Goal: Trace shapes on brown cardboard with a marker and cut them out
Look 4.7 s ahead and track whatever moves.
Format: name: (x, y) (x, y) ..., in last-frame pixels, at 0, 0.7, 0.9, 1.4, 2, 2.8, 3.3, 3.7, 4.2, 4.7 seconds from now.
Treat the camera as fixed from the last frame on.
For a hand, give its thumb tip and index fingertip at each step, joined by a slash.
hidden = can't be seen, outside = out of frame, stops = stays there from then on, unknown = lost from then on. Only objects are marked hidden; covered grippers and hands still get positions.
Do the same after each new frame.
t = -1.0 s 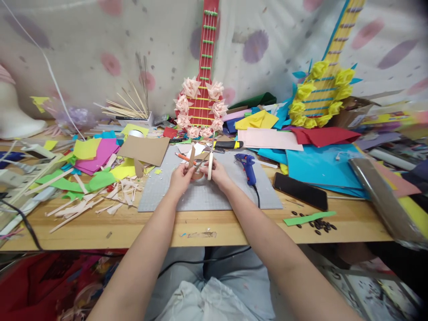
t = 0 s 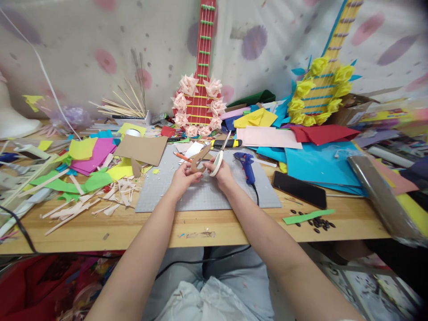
white-handled scissors: (219, 158) (208, 172) (205, 173) (199, 173) (209, 171) (215, 171) (209, 176) (214, 178) (208, 177) (207, 176)
curved brown cardboard cutout: (195, 160) (173, 150) (174, 149) (178, 151) (179, 151) (178, 155) (179, 155) (180, 153) stops
left hand: (202, 173)/(196, 166) (173, 158)/(169, 158) (174, 157)/(171, 158) (186, 162)/(184, 161) (185, 163)/(182, 163) (179, 164)/(174, 165) (179, 163)/(178, 164) (179, 162)/(178, 164) (183, 164)/(182, 166) (183, 163)/(182, 166)
right hand: (203, 162)/(211, 161) (200, 176)/(206, 179) (198, 182)/(205, 181) (186, 179)/(196, 184) (200, 174)/(208, 177) (208, 170)/(209, 175) (203, 181)/(208, 183) (207, 186)/(214, 184) (201, 184)/(211, 188) (200, 182)/(213, 187)

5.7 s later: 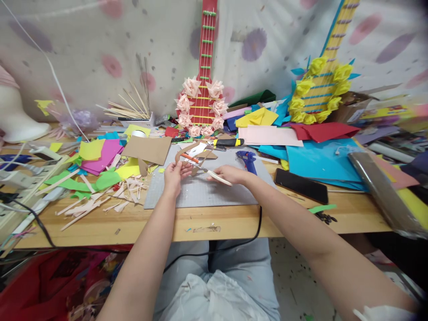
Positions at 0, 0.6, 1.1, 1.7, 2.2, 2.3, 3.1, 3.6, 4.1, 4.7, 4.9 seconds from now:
white-handled scissors: (212, 174) (219, 171) (215, 172) (218, 168) (214, 162) (213, 161) (221, 177) stops
curved brown cardboard cutout: (183, 152) (186, 152) (194, 157) stops
left hand: (182, 160)/(183, 164) (185, 161)/(182, 161) (195, 167)/(191, 165) (195, 165)/(192, 167) (198, 165)/(196, 167) (198, 166)/(195, 167) (192, 166)/(192, 161) stops
right hand: (206, 180)/(216, 185) (212, 174)/(215, 177) (212, 171)/(216, 174) (209, 173)/(215, 172) unknown

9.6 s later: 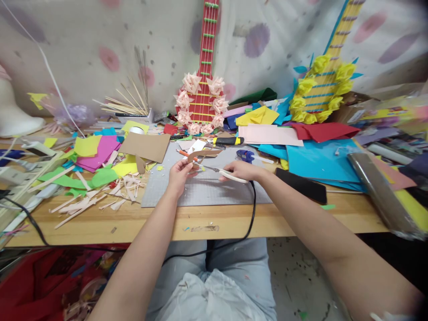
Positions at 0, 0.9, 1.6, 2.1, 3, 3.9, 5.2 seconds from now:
white-handled scissors: (224, 172) (222, 174) (223, 174) (225, 173) (222, 173) (222, 173) (215, 169)
curved brown cardboard cutout: (195, 154) (196, 155) (195, 154) (196, 155) (195, 153) (195, 155) (185, 151)
left hand: (194, 164)/(191, 163) (193, 163)/(190, 162) (194, 162)/(191, 162) (194, 163)/(191, 163) (192, 162)/(190, 162) (191, 163)/(190, 163) (184, 161)/(181, 161)
right hand: (220, 181)/(225, 181) (218, 182)/(226, 183) (218, 182)/(225, 183) (219, 180)/(224, 181) (216, 179)/(224, 177) (215, 180)/(224, 179) (210, 170)/(219, 171)

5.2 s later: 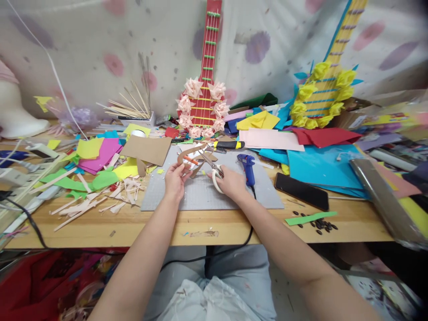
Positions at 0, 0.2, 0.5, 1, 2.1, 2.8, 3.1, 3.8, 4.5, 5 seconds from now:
curved brown cardboard cutout: (186, 154) (176, 151) (175, 152) (197, 161) (206, 170) (196, 165) (202, 161) (211, 161) stops
triangular brown cardboard scrap: (209, 157) (209, 157) (209, 157) (209, 157) (209, 157) (209, 157) (209, 157) (176, 161) (120, 175) (122, 177)
left hand: (184, 165)/(182, 164) (177, 163)/(173, 162) (174, 162)/(170, 161) (190, 163)/(186, 164) (213, 179)/(207, 178) (197, 164)/(197, 171) (188, 161)/(192, 169) (175, 152)/(170, 146) (99, 159)/(104, 155) (140, 148)/(126, 141)
right hand: (210, 173)/(219, 175) (212, 176)/(220, 173) (213, 178)/(217, 170) (212, 173)/(213, 158) (211, 157)/(210, 162) (206, 164)/(207, 169) (209, 164)/(211, 165) (219, 165)/(218, 162) (217, 167)/(216, 164) (217, 167)/(215, 165)

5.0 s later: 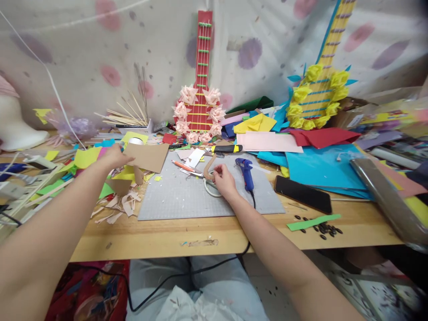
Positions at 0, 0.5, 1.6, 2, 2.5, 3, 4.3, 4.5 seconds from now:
curved brown cardboard cutout: (207, 168) (208, 168) (216, 151) (210, 158) (215, 152) (209, 159) (189, 174) (191, 177)
large brown cardboard sheet: (147, 156) (129, 124) (183, 179) (185, 181) (186, 175) (183, 161) (201, 178) (202, 179)
left hand: (138, 156)/(122, 150) (114, 129)/(110, 123) (180, 198)/(188, 188) (177, 177)/(174, 164) (187, 167)/(185, 165) (179, 161)/(181, 157) (181, 181)/(177, 176) (180, 177)/(178, 179)
right hand: (215, 173)/(214, 170) (217, 173)/(215, 169) (223, 160)/(222, 157) (215, 165)/(216, 162) (219, 161)/(223, 160) (211, 165)/(215, 163) (192, 179)/(193, 179) (191, 183)/(192, 184)

